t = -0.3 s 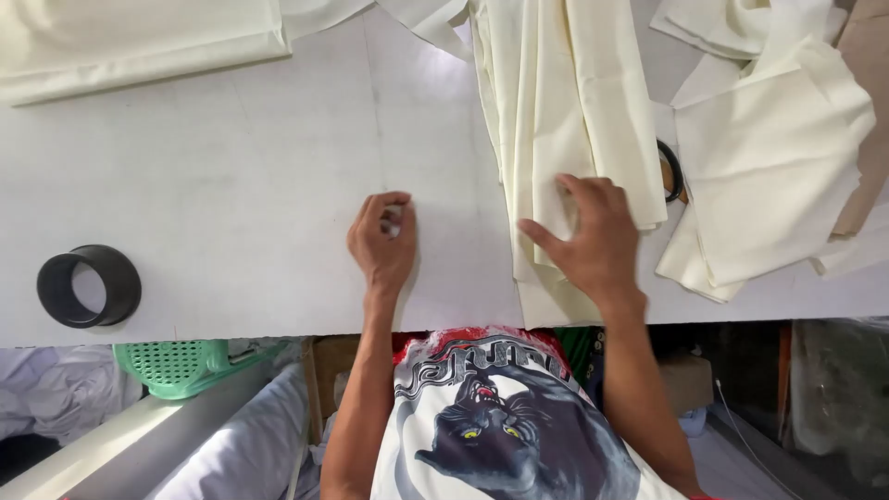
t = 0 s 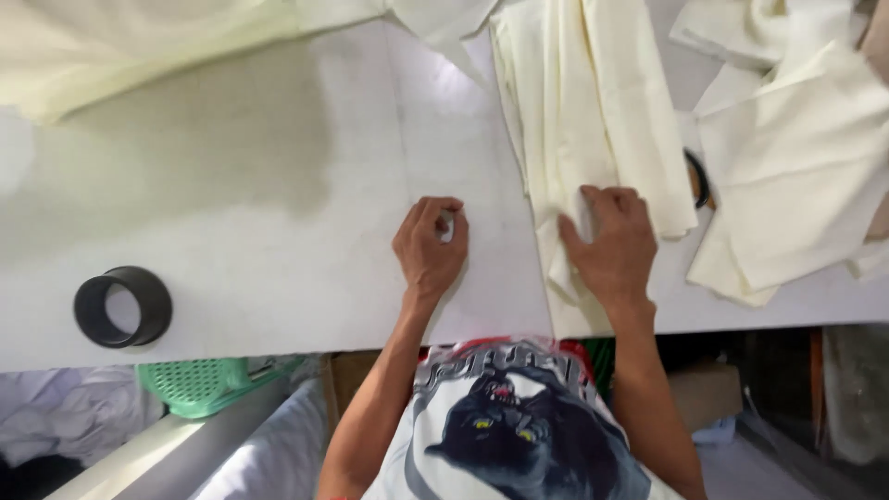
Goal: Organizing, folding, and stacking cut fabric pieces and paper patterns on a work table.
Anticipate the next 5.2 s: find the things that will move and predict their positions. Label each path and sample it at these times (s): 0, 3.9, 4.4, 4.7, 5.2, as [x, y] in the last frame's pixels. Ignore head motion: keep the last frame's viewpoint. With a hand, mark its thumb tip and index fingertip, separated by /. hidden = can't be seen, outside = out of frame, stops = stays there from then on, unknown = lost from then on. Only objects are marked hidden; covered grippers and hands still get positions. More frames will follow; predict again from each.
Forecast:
large cream trouser panel: [604, 125] hidden [315, 256] stops

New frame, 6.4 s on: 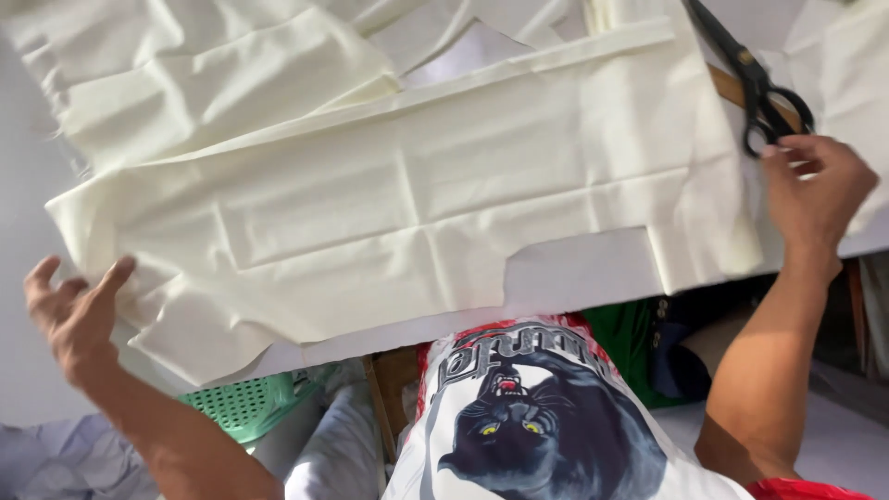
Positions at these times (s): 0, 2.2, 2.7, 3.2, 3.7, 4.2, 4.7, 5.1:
long folded cream fabric strips: [729, 208] hidden [588, 137] [420, 203] [412, 200] [386, 194] stops

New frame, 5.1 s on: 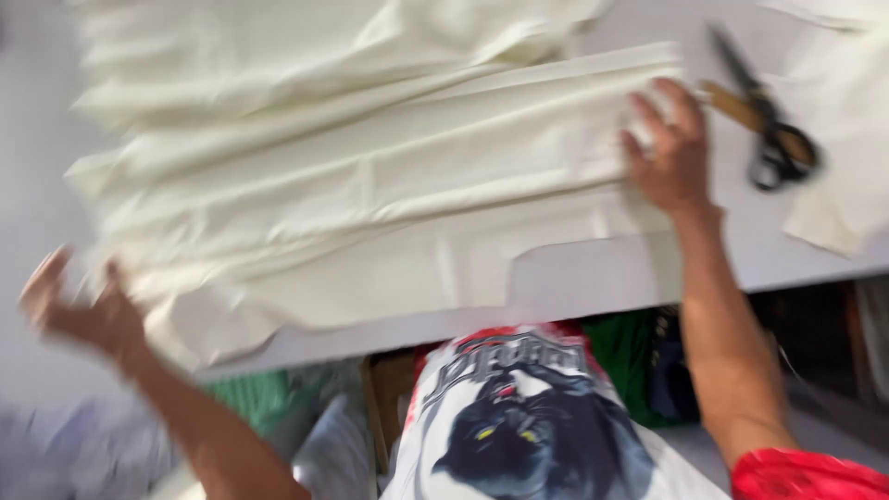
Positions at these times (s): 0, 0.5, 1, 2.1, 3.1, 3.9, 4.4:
wide cream fabric pieces: [845, 139] [885, 145] outside [821, 202] [340, 208] [325, 211] [336, 223]
left hand: [114, 255]/[70, 252] [384, 184]/[373, 171] [745, 249]/[759, 231] [719, 220]/[709, 202] [318, 270]/[304, 227] [248, 199]/[245, 206] [312, 289]/[316, 286]
right hand: [625, 131]/[636, 95] outside outside outside [412, 254]/[406, 186] [410, 155]/[411, 154] [450, 258]/[443, 252]

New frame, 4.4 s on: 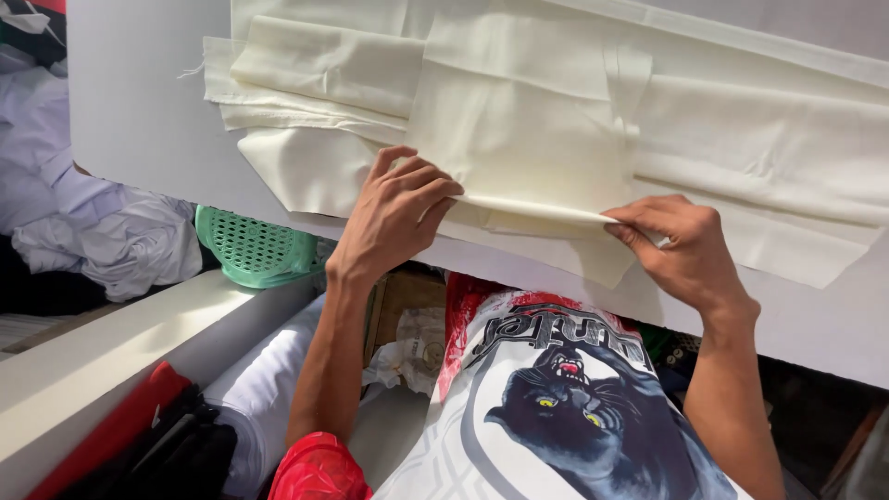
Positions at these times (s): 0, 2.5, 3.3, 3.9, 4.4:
wide cream fabric pieces: [525, 139] [577, 87] stops
small cream fabric piece: hidden [715, 114] outside [726, 284] [701, 131]
left hand: [461, 198]/[463, 196] [605, 185]/[567, 191] [552, 279]/[621, 338] [661, 285]/[718, 291] [576, 162]/[595, 160]
right hand: [610, 230]/[606, 221] [798, 116]/[854, 83] outside/[843, 473] [723, 236]/[771, 219] [785, 143]/[825, 138]

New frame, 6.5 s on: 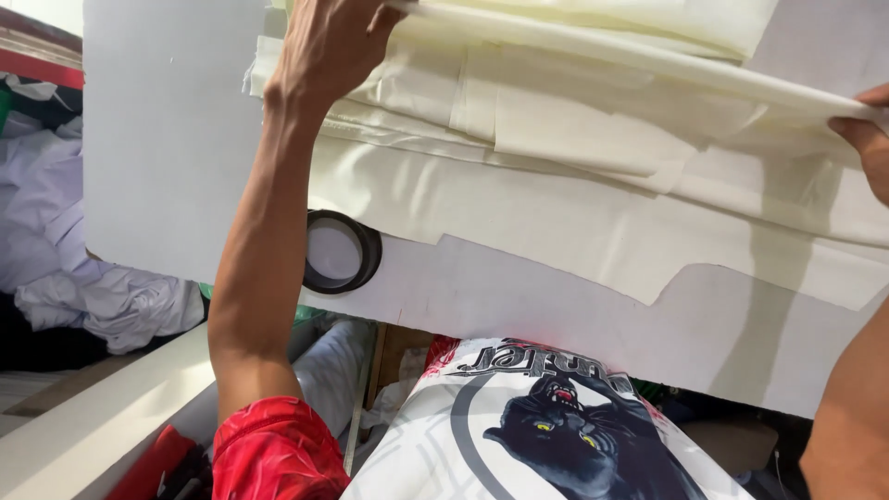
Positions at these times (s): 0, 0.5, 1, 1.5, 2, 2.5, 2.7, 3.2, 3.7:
large cream trouser panel: [569, 215] [569, 218] [576, 211] [574, 216] [582, 206] [579, 212] [582, 207] [587, 214] [563, 235]
long folded cream fabric strips: [424, 97] [424, 97] [424, 97] [424, 97] [424, 97] [787, 254] [767, 181] [773, 217] outside
wide cream fabric pieces: [569, 139] [569, 139] [569, 139] [569, 139] [569, 139] [569, 139] [569, 139] [573, 142] [552, 176]
small cream fabric piece: [597, 97] [597, 97] [597, 97] [597, 97] [597, 97] [597, 97] [597, 97] [586, 104] [611, 138]
left hand: [396, 20]/[403, 19] [408, 49]/[423, 35] outside [357, 56]/[338, 34] [327, 27]/outside [353, 107]/[260, 59] [328, 102]/[248, 64] [379, 70]/[329, 71] [389, 89]/[364, 90]

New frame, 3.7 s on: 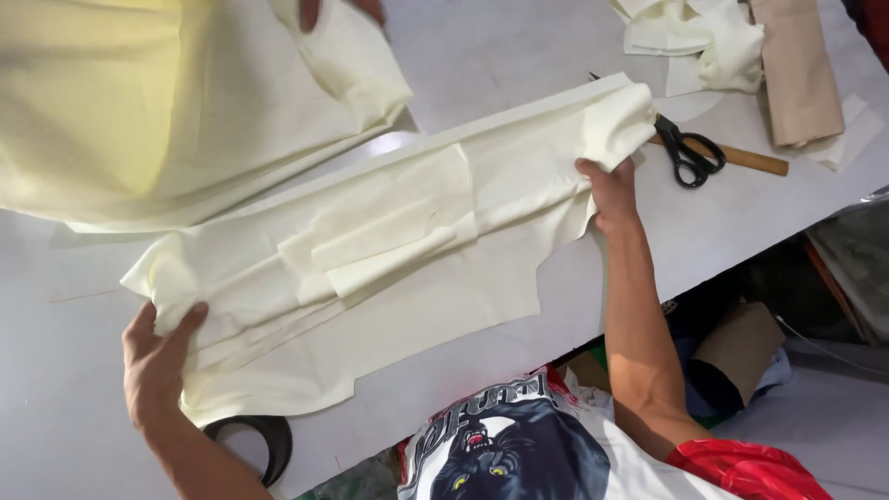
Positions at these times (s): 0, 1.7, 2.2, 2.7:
large cream trouser panel: [417, 299] [491, 299] stops
long folded cream fabric strips: [514, 181] [595, 148] stops
left hand: [201, 302]/[187, 314] [256, 444]/[224, 453] [304, 357]/[287, 367] [691, 314]/[687, 295]

